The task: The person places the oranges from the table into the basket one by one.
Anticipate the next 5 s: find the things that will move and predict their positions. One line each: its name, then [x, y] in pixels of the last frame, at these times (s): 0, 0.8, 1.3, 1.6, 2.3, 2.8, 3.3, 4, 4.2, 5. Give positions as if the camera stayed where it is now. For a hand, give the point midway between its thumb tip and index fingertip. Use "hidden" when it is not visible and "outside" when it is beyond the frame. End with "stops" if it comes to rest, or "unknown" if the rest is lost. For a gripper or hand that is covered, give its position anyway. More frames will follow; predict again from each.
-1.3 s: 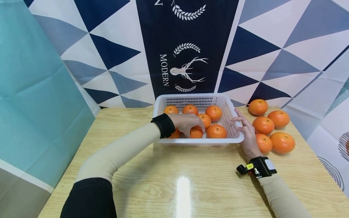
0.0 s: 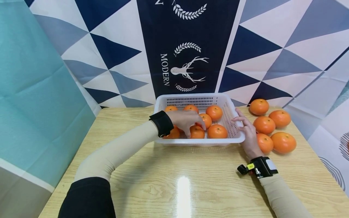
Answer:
right hand: [241, 124] [242, 124] [241, 124] [242, 124] [242, 124] [241, 124] [241, 124] [241, 124] [241, 123] [261, 122]

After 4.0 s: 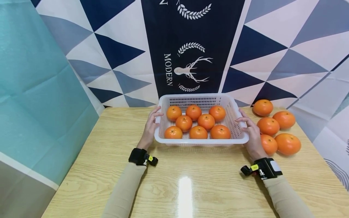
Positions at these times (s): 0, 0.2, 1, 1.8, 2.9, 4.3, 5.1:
orange: [267, 145] [267, 145] [267, 145] [264, 144] [263, 145] [251, 113] [213, 104]
right hand: [245, 125] [244, 124] [265, 123] [264, 146] [262, 147] [252, 116] [215, 106]

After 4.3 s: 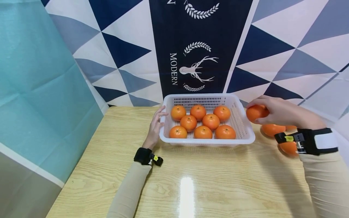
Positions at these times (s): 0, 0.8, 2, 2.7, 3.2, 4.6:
orange: [257, 113] [219, 104] [190, 98] [188, 102] stops
right hand: [258, 116] [220, 106] [191, 101] [189, 104] [189, 103] [195, 96]

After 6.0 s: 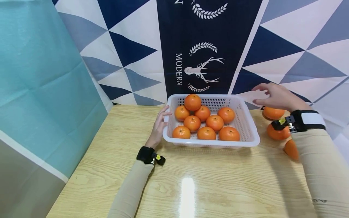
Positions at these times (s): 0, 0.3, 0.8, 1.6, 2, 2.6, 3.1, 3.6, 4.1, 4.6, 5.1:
orange: [279, 131] [279, 131] [279, 131] [279, 131] [279, 131] [278, 131] [278, 131] [280, 124] [282, 115] [270, 110] [254, 105]
right hand: [259, 96] [276, 101] [281, 112] [275, 126] [274, 129] [274, 131] [275, 131] [277, 125] [279, 115] [267, 111] [251, 106]

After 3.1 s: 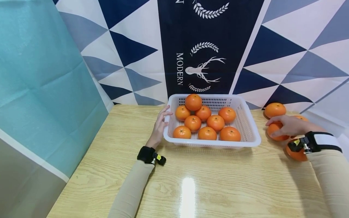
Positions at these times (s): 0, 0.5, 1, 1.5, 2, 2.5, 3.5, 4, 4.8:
orange: [279, 131] [282, 124] [283, 115] [271, 110] [255, 105] [238, 105] [205, 114] [198, 119] [195, 130]
right hand: [276, 131] [278, 125] [281, 116] [269, 112] [252, 106] [236, 106] [206, 119] [198, 124] [193, 134]

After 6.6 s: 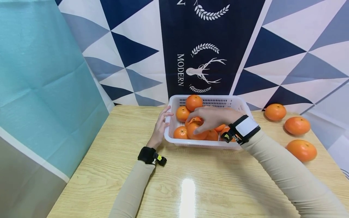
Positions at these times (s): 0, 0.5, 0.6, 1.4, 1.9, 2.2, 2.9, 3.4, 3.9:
right hand: [197, 128] [211, 115] [215, 113] [254, 106] [276, 106] [276, 108] [276, 107] [273, 109] [274, 111]

